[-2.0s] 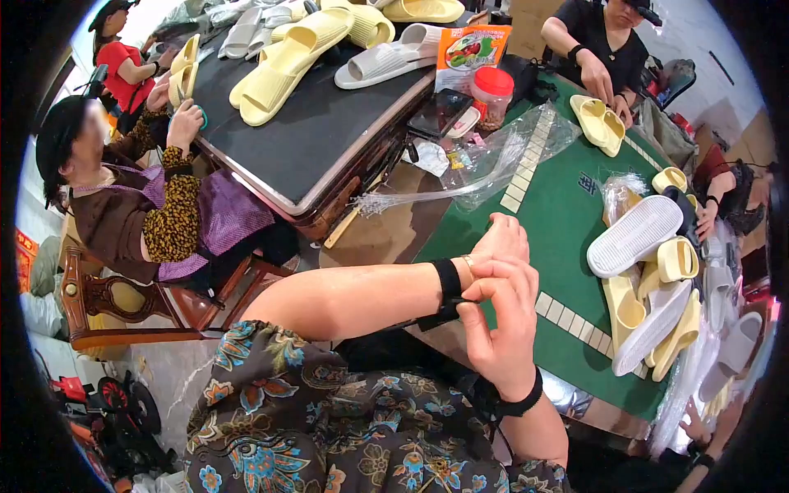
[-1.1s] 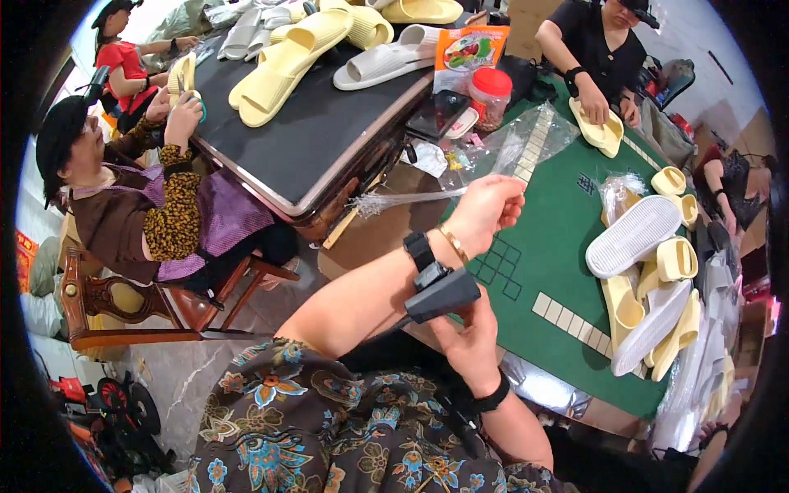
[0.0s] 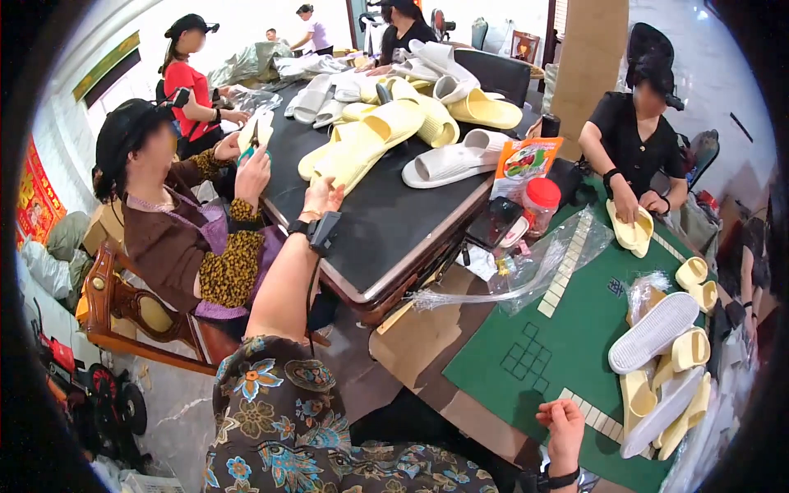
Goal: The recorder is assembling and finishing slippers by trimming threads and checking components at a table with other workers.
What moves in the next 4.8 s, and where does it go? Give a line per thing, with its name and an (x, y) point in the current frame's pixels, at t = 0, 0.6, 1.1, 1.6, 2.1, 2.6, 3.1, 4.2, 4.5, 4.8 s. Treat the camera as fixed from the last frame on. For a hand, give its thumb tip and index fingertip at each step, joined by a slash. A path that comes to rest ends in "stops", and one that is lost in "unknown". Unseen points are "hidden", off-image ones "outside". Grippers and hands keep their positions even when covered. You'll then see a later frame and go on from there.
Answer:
yellow slipper: (335, 155) (447, 223) (482, 451) (516, 403) (505, 389) (508, 388) (498, 375) stops
yellow slipper: (388, 124) (516, 276) (568, 416) (589, 395) (579, 393) (557, 380) (549, 389) (547, 382) stops
thin clear plastic tie: hidden hidden hidden hidden hidden hidden hidden (479, 297) (479, 282) (467, 244)
left hand: (330, 173)/(330, 176) (391, 203)/(394, 210) (551, 396)/(564, 367) (475, 392)/(476, 380) (506, 341)/(518, 327) (504, 394)/(513, 356) (506, 330)/(506, 310) (479, 293)/(477, 294) (480, 276)/(477, 278) (459, 222)/(462, 228)
right hand: (558, 403)/(552, 407) (591, 386)/(591, 375) (550, 408)/(556, 390) (609, 404)/(604, 390) (598, 394)/(599, 376) (557, 408)/(577, 383) (557, 419)/(574, 398) (558, 416)/(575, 395) stops

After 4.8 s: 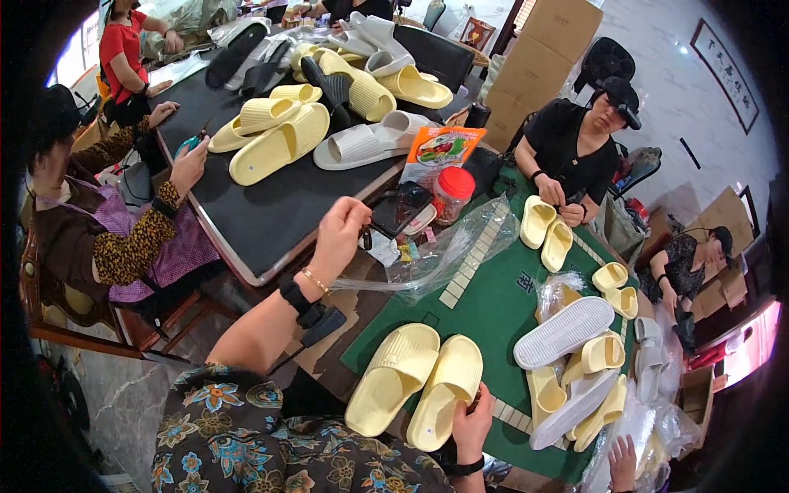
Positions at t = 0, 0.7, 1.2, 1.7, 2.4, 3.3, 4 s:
thin clear plastic tie: (369, 232) (425, 390) (409, 418) (386, 448) (399, 387) (445, 331) (437, 344)
left hand: (363, 208)/(365, 214) (396, 398)/(403, 393) (365, 407)/(379, 404) (352, 432)/(363, 429) (368, 367)/(371, 362) (420, 332)/(419, 328) (432, 343)/(432, 339)
right hand: (461, 403)/(479, 386) (438, 408)/(441, 385) (442, 425)/(430, 437) (413, 453)/(398, 461) (443, 408)/(433, 397) (467, 354)/(472, 335) (440, 350)/(442, 347)

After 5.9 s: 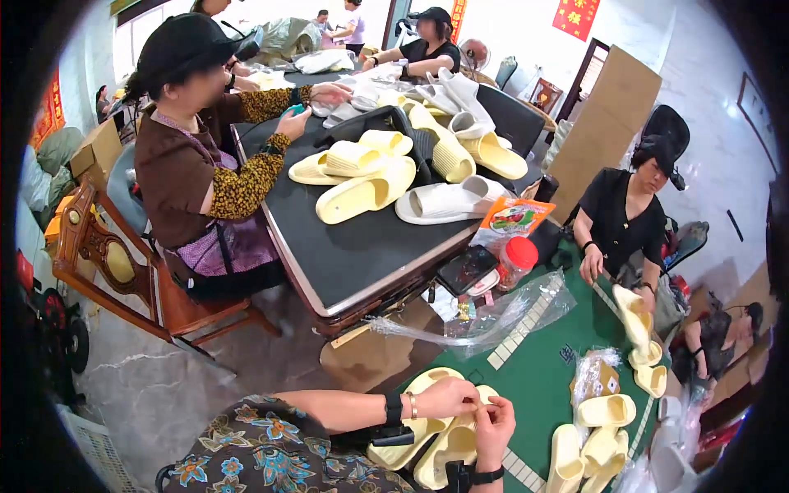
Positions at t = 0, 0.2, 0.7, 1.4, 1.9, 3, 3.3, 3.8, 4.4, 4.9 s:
yellow slipper: (413, 425) (413, 425) (413, 425) (414, 407) (585, 450) (594, 444) stops
yellow slipper: (454, 446) (454, 446) (454, 446) (463, 419) (625, 443) (603, 477) stops
yellow slipper: (353, 159) (353, 159) (353, 159) (343, 150) (315, 132) (479, 449) (477, 447) (476, 446) (479, 444) (477, 430)
yellow slipper: (386, 143) (386, 143) (386, 143) (377, 138) (381, 177) (521, 402) (522, 406) stops
yellow slipper: (366, 190) (366, 190) (366, 190) (366, 190) (369, 296) (366, 343) (371, 340) (386, 320) (362, 256) (377, 264)
yellow slipper: (316, 169) (316, 169) (316, 169) (369, 204) (413, 233) (406, 260) (406, 260) (409, 249) (353, 200) (358, 212)
left hand: (474, 408)/(472, 405) (479, 404)/(477, 403) (475, 389)/(479, 378) (331, 147)/(330, 152) (342, 185)/(330, 165) (364, 344)/(397, 321) (358, 321)/(385, 283) (376, 282)/(396, 255) (345, 230)/(341, 206) (431, 395)/(432, 370)
right hand: (480, 407)/(489, 399) (481, 406)/(494, 398) (492, 409)/(503, 400) (435, 413)/(444, 424) (599, 457)/(617, 453) (506, 448)/(510, 431) (509, 448)/(511, 436) (508, 447)/(508, 435) (516, 447)/(511, 436) (512, 440)/(501, 424)

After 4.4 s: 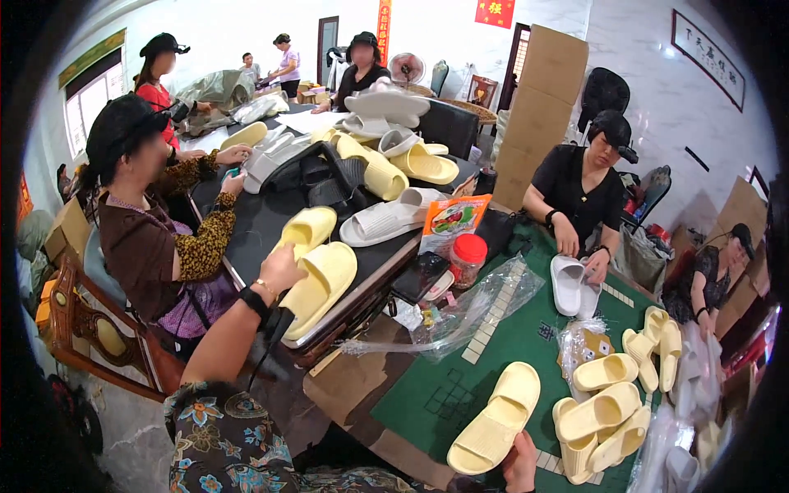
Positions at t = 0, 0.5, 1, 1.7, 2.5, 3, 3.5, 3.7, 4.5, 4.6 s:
yellow slipper: (483, 439) (477, 426) (440, 414) (392, 388) (428, 409) (441, 413) stops
yellow slipper: (513, 392) (512, 395) (506, 414) (505, 455) (468, 429) (475, 434) stops
thin clear plastic tie: hidden hidden hidden hidden hidden (405, 336) (372, 261) (396, 297) (451, 448) (458, 441)
left hand: (300, 268)/(292, 247) (409, 402)/(407, 378) (408, 410)/(416, 403) (356, 347)/(366, 335) (411, 398)/(425, 384) (402, 335)/(397, 336) (367, 252)/(370, 257) (389, 292)/(390, 292) (401, 445)/(400, 439) (398, 446)/(398, 440)
right hand: (519, 433)/(513, 424) (512, 428)/(498, 415) (527, 426)/(511, 417) (568, 431)/(561, 427) (491, 438)/(510, 413) (484, 439)/(505, 416) (486, 436)/(506, 415) (500, 434)/(524, 411) (483, 459)/(484, 450) (480, 459)/(488, 443)

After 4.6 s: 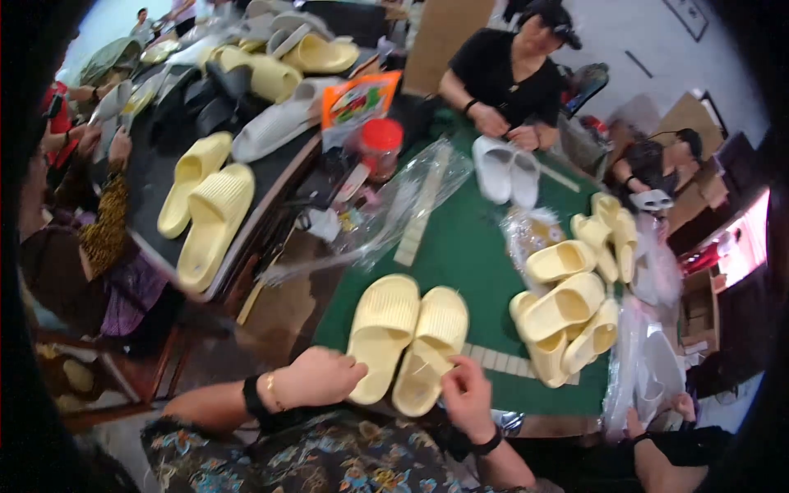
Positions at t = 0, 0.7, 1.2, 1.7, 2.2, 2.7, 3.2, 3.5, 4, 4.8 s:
thin clear plastic tie: (413, 362) (388, 411) (391, 406) (418, 329) (422, 306) (432, 306) (427, 305) stops
left hand: (350, 382)/(347, 376) (351, 411)/(355, 403) (357, 411)/(358, 404) (367, 307)/(367, 301) (384, 299)/(380, 292) (417, 301)/(420, 283) (418, 301)/(423, 289) (415, 302)/(419, 294) (414, 301)/(419, 294) (416, 304)/(417, 302)
right hand: (442, 378)/(446, 358) (402, 431)/(405, 426) (404, 414)/(407, 410) (468, 348)/(469, 338) (452, 320)/(459, 302) (438, 313)/(439, 305) (434, 313)/(433, 308) stops

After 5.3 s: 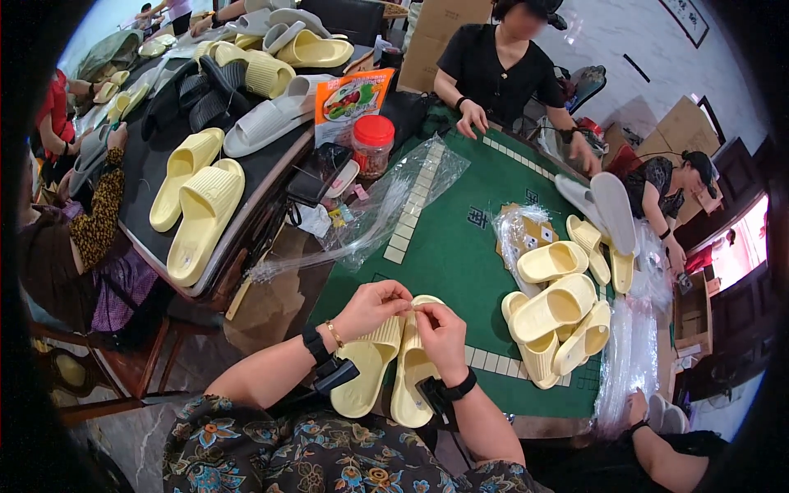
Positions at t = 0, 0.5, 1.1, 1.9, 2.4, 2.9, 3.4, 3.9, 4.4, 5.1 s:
left hand: (406, 303)/(407, 301) (405, 302)/(407, 301) (403, 301)/(406, 301) (404, 302)/(408, 299) (405, 305)/(409, 296) (404, 303)/(407, 291) (404, 303)/(406, 291) (405, 306)/(408, 292) (405, 308)/(408, 295) (379, 277)/(380, 258)

